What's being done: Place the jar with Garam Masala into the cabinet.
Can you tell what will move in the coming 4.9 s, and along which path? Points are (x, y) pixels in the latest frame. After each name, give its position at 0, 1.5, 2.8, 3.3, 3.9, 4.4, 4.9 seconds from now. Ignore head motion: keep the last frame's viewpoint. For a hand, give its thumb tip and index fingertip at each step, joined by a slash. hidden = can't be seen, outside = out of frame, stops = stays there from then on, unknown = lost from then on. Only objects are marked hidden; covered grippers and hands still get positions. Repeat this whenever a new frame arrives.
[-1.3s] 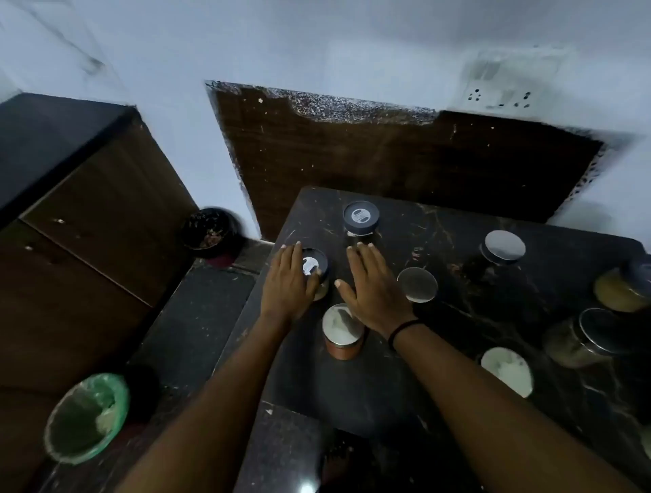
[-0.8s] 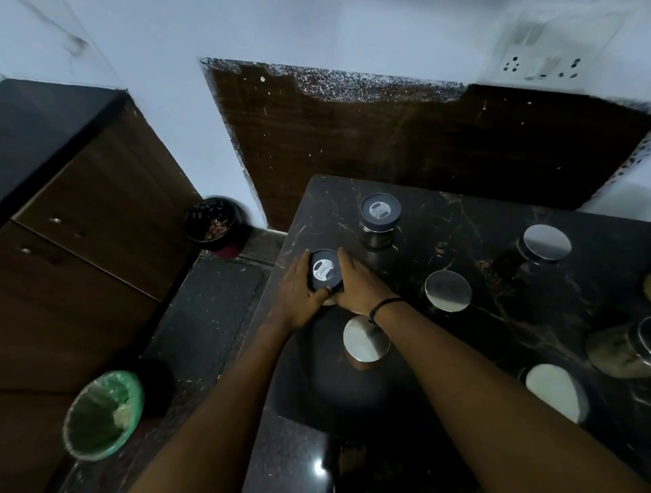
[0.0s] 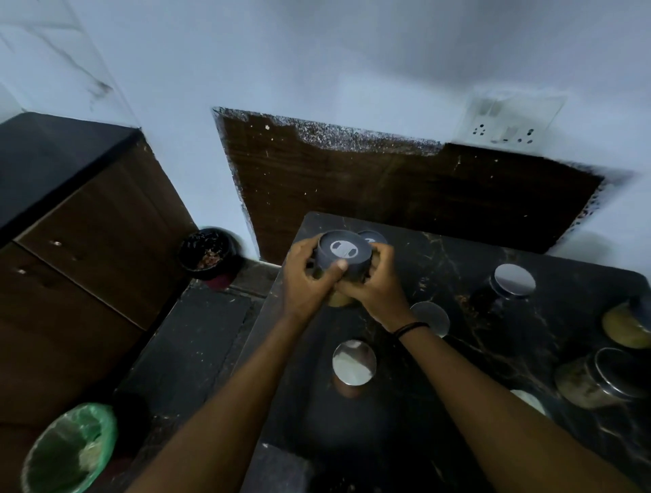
grey-lidded Garam Masala jar: (343, 266) (426, 166) outside outside outside outside outside
left hand: (341, 258)/(324, 237) (398, 145)/(383, 111) outside outside outside outside outside
right hand: (335, 281)/(360, 245) (461, 135)/(435, 115) outside outside outside outside outside

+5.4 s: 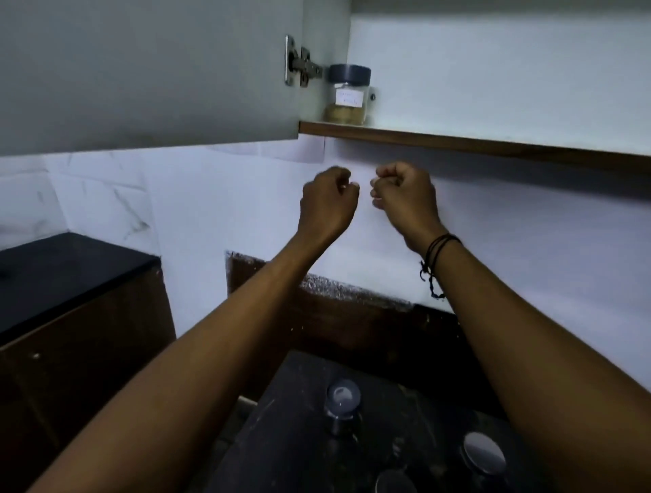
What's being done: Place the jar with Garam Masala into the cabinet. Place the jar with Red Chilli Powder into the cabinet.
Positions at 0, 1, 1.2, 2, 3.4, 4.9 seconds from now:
steel-lidded Red Chilli Powder jar: hidden outside outside (346, 485) (412, 369) (430, 92)
left hand: (353, 183)/(352, 182) outside outside (337, 469)/(329, 442) (383, 340)/(380, 315) (420, 76)/(415, 70)
right hand: (376, 182)/(373, 178) outside outside (368, 466)/(365, 439) (424, 344)/(408, 320) (445, 82)/(439, 67)

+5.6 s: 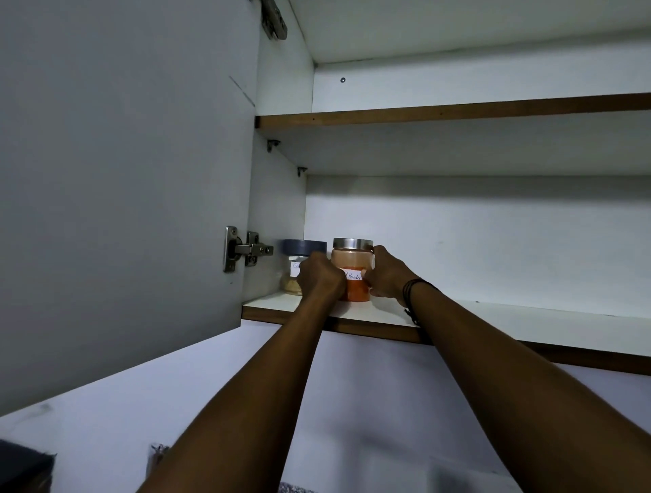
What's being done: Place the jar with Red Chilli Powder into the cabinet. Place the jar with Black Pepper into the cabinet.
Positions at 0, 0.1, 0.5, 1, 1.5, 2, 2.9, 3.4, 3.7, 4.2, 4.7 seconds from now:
left hand: (339, 270)/(327, 267) (336, 269)/(324, 265) (331, 272)/(320, 269) (335, 278)/(322, 273) (341, 278)/(330, 276) (336, 445)/(330, 440) outside outside outside outside outside
right hand: (362, 273)/(369, 255) (358, 277)/(366, 257) (355, 282)/(360, 257) (361, 283)/(365, 259) (362, 284)/(363, 278) (357, 443)/(352, 438) outside outside outside outside outside

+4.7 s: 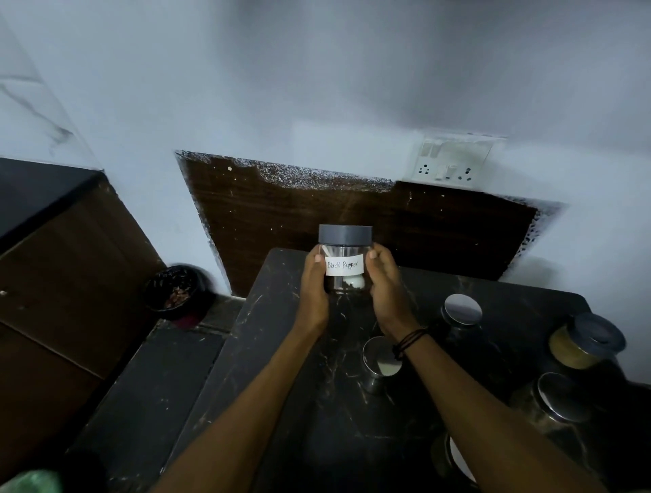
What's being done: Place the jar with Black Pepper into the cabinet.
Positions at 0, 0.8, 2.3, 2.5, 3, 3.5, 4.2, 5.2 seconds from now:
grey-lidded Black Pepper jar: (345, 258) outside outside outside outside stops
steel-lidded Black Pepper jar: (379, 365) (379, 365) (379, 365) (379, 365) (379, 365) (379, 365) (378, 362) (390, 337)
left hand: (320, 257)/(332, 249) outside outside outside outside (370, 208)/(371, 220) (369, 348)/(377, 346) (378, 325)/(373, 313)
right hand: (369, 253)/(360, 242) outside outside outside outside (384, 189)/(376, 199) (373, 381)/(384, 339) (408, 320)/(396, 313)

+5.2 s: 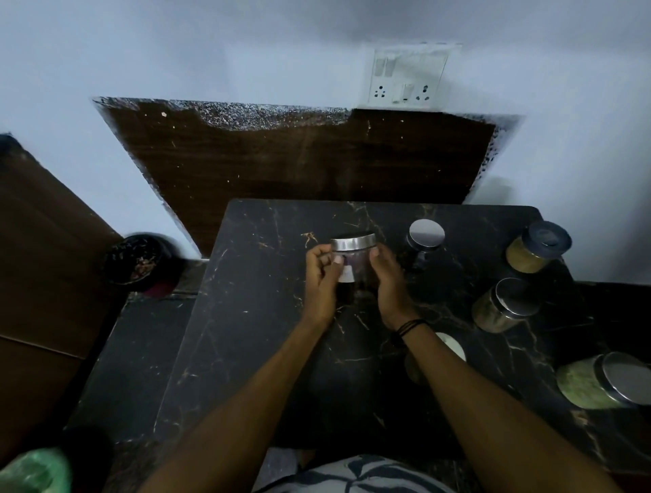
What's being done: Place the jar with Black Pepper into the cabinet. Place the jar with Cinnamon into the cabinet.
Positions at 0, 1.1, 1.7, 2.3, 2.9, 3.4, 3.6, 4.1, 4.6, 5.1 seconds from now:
steel-lidded Black Pepper jar: (355, 268) (364, 241) hidden outside outside outside outside outside stops
left hand: (342, 259)/(336, 249) (338, 219)/(349, 211) unknown
right hand: (371, 250)/(360, 245) (383, 223)/(369, 212) unknown

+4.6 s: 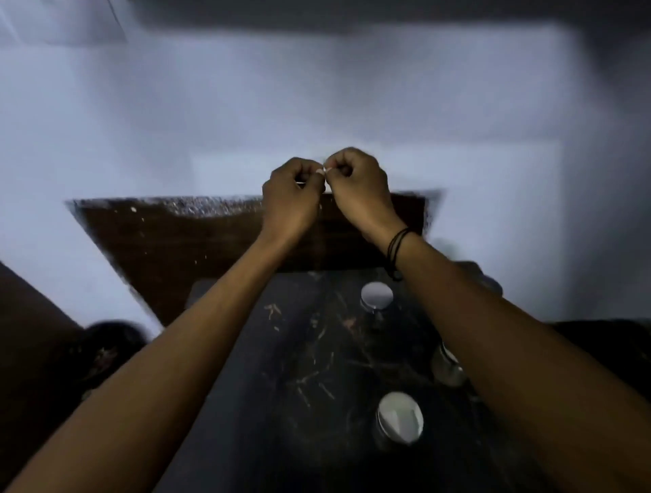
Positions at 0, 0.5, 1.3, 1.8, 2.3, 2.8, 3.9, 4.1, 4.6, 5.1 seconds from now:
steel-lidded Cinnamon jar: (398, 423) (398, 423) (399, 430) (378, 393) (368, 381) (358, 374) (345, 210) (346, 105) outside outside
left hand: (314, 173)/(322, 174) (372, 370)/(378, 369) (381, 394)/(394, 413) (352, 378)/(364, 376) (339, 364)/(350, 361) (343, 358)/(344, 344) (308, 181)/(320, 169) (299, 59)/(313, 58) outside outside
right hand: (332, 169)/(325, 172) (377, 378)/(377, 374) (385, 457)/(409, 393) (388, 400)/(397, 368) (382, 368)/(381, 356) (376, 357)/(361, 348) (378, 175)/(347, 172) (394, 58)/(346, 61) outside outside

